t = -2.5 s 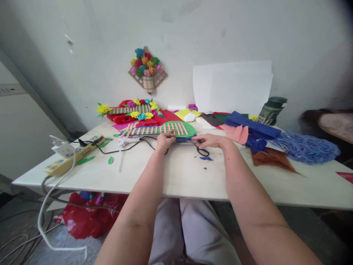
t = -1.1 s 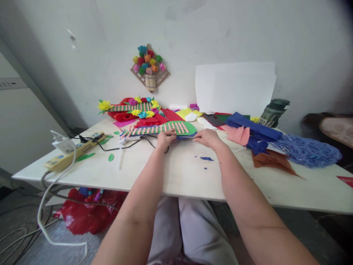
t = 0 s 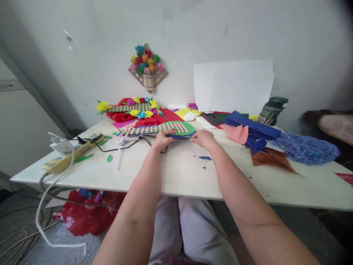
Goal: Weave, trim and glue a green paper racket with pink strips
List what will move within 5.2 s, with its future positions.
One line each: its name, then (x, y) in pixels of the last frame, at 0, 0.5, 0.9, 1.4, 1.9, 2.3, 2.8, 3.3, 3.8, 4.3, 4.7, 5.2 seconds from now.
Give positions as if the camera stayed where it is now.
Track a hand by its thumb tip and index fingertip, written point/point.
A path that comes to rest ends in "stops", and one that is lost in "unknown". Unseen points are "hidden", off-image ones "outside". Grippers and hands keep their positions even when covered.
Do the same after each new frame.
left hand: (174, 139)/(177, 132) (167, 133)/(169, 129) (165, 130)/(164, 132) (170, 131)/(170, 133) (168, 133)/(170, 133) (168, 133)/(171, 133) (167, 129)/(168, 131) (167, 129)/(167, 130) stops
right hand: (190, 139)/(192, 140) (189, 139)/(192, 141) (189, 138)/(191, 139) (189, 138)/(190, 139) (198, 138)/(199, 139) (190, 139)/(190, 139) (188, 139)/(189, 138) (186, 139)/(188, 139) (187, 139)/(190, 138) (188, 139)/(190, 139) (194, 139)/(195, 139) (187, 139)/(188, 138)

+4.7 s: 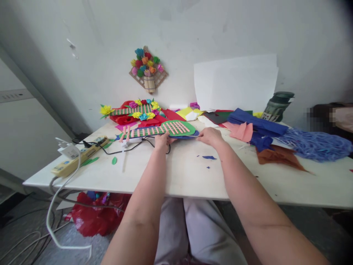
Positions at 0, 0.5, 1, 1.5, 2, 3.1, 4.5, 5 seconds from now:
right hand: (197, 139)/(198, 138) (190, 139)/(191, 138) (188, 140)/(189, 138) (187, 140)/(189, 140) (188, 140)/(190, 141) (198, 140)/(198, 138) (194, 138)/(195, 136) (194, 135)/(193, 130)

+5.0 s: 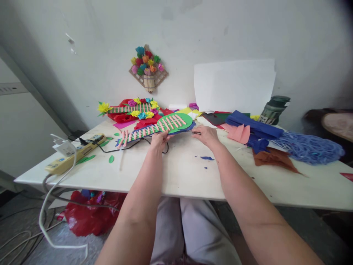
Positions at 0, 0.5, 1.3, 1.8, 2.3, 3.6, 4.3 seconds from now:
right hand: (192, 135)/(191, 131) (194, 137)/(190, 134) (195, 136)/(193, 134) (193, 136)/(196, 135) (193, 137)/(196, 138) (195, 138)/(199, 137) (199, 146)/(191, 138)

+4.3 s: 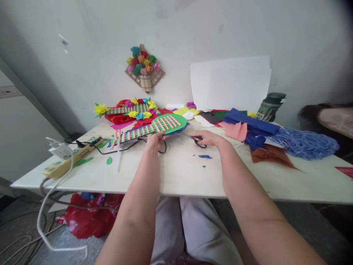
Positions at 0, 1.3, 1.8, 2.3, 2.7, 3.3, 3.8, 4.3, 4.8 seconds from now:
right hand: (197, 144)/(189, 137) (194, 140)/(184, 137) (194, 141)/(184, 137) (196, 140)/(185, 137) (195, 139)/(185, 136) (198, 138)/(186, 135) (196, 136)/(185, 134) (198, 141)/(189, 136) (197, 140)/(190, 133)

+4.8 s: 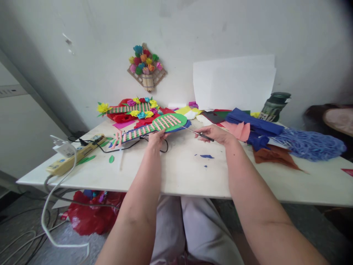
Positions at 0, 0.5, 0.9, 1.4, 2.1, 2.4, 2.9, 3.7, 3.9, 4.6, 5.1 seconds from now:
green paper racket with pink woven strips: (161, 124) (163, 125) (163, 125) (163, 126) (163, 126) (164, 125) (165, 125) (165, 124) (166, 123) (167, 122) (168, 119)
left hand: (165, 130)/(161, 125) (167, 129)/(164, 124) (167, 130)/(164, 125) (166, 130)/(164, 125) (166, 129)/(165, 126) (167, 129)/(166, 128) (168, 129)/(166, 129) (167, 129)/(166, 129) (167, 130)/(166, 129) (170, 131)/(169, 126) (171, 131)/(167, 125)

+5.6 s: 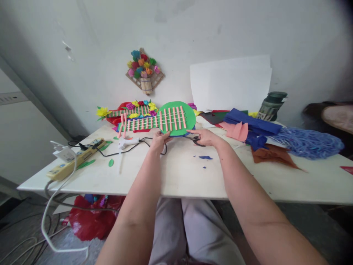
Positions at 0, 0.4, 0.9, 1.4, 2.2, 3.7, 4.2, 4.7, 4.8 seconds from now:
green paper racket with pink woven strips: (166, 120) (166, 120) (164, 121) (164, 121) (174, 129) (177, 128) stops
black-handled scissors: (193, 138) (192, 140) (193, 139) (201, 126) (187, 126) (174, 139) (177, 146) (181, 150) (181, 150)
left hand: (171, 132)/(168, 130) (172, 133)/(169, 129) (170, 131)/(168, 129) (168, 131)/(165, 129) (169, 126)/(170, 128) (169, 127)/(168, 130) (173, 129)/(174, 132) (181, 134)/(182, 137) (182, 135)/(182, 138)
right hand: (196, 143)/(187, 131) (194, 145)/(185, 131) (193, 145)/(185, 133) (200, 132)/(195, 127) (192, 133)/(187, 124) (177, 138)/(174, 133) (179, 127)/(176, 127) (179, 131)/(178, 131) (179, 131)/(178, 131)

